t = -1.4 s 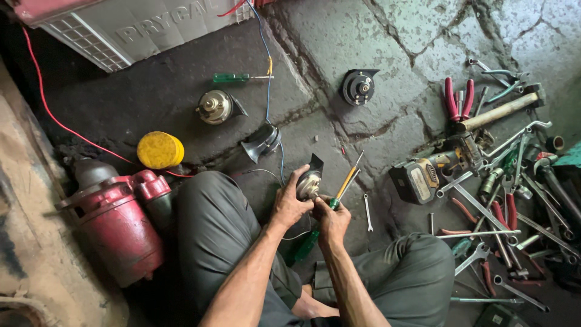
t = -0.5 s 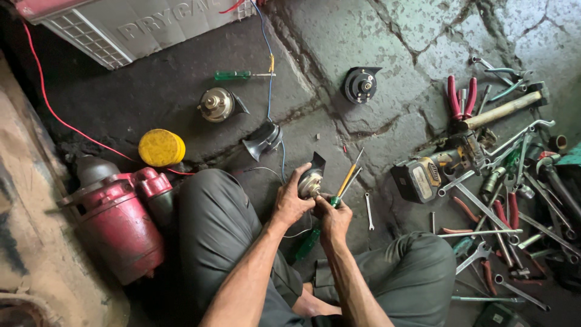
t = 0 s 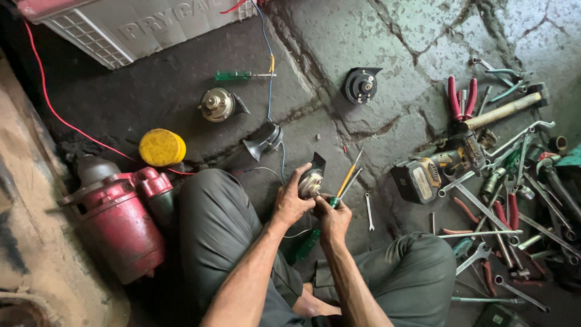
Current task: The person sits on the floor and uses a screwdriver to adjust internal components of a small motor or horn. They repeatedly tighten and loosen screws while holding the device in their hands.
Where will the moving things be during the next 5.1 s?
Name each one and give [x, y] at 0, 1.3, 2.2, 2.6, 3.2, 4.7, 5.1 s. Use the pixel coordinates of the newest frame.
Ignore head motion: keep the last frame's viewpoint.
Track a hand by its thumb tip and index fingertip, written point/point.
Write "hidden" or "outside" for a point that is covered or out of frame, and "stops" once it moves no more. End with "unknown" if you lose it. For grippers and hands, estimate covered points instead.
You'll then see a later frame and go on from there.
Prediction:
long green-handled screwdriver: [316, 233] [355, 219] [357, 240] [357, 240] [368, 234] [372, 226] [370, 227]
right hand: [319, 193]/[319, 192] [363, 266]/[368, 244] [372, 275]/[379, 255] [381, 267]/[372, 266] [397, 254]/[389, 273] [401, 261]/[394, 228] [403, 247]/[393, 243]

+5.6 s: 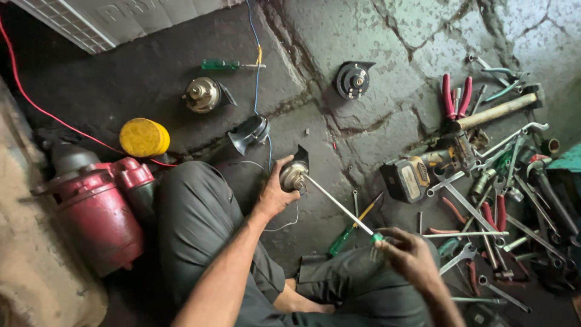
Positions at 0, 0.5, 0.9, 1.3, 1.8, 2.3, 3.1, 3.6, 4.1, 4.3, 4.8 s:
long green-handled screwdriver: [354, 219] [358, 183] [357, 180] [357, 180] [357, 180] [357, 180] [360, 181] [341, 233] [353, 227] stops
thin white wire: [293, 223] [293, 223] [281, 226] [285, 224] [284, 226] [285, 226] [295, 221] stops
right hand: [377, 244]/[379, 233] [361, 205]/[372, 202] [305, 181]/[306, 174] [304, 184]/[306, 180] [309, 181]/[309, 180] [308, 181]/[308, 179] [356, 201]/[368, 199] [364, 264]/[356, 266] [377, 255]/[370, 260] stops

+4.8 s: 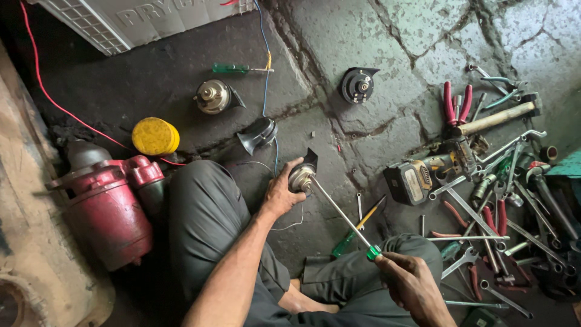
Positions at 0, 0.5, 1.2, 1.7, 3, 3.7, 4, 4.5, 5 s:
long green-handled screwdriver: [357, 230] [362, 225] [367, 220] [367, 219] [367, 221] [363, 224] [366, 221] [365, 226] [357, 230]
right hand: [381, 255]/[373, 262] [391, 251]/[385, 256] [398, 241]/[399, 253] [399, 240]/[399, 252] [399, 243]/[395, 253] [397, 259]/[397, 235] [394, 261]/[393, 235] [395, 250]/[384, 243] [380, 271]/[382, 243]

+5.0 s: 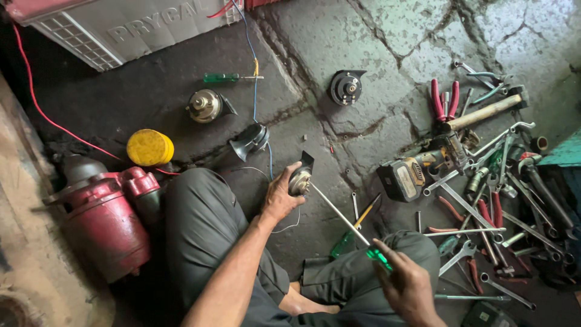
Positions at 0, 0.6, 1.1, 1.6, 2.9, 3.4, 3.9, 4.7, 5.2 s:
long green-handled screwdriver: [354, 230] [338, 238] [338, 238] [349, 233] [355, 233] [358, 231] [354, 233] [374, 183] [351, 163]
right hand: [379, 270]/[379, 242] [348, 283]/[354, 259] [349, 281]/[357, 256] [377, 262]/[370, 246] [387, 251]/[375, 247] [386, 254]/[381, 238] [377, 258]/[377, 237] [368, 201]/[384, 193] [305, 186]/[307, 180]

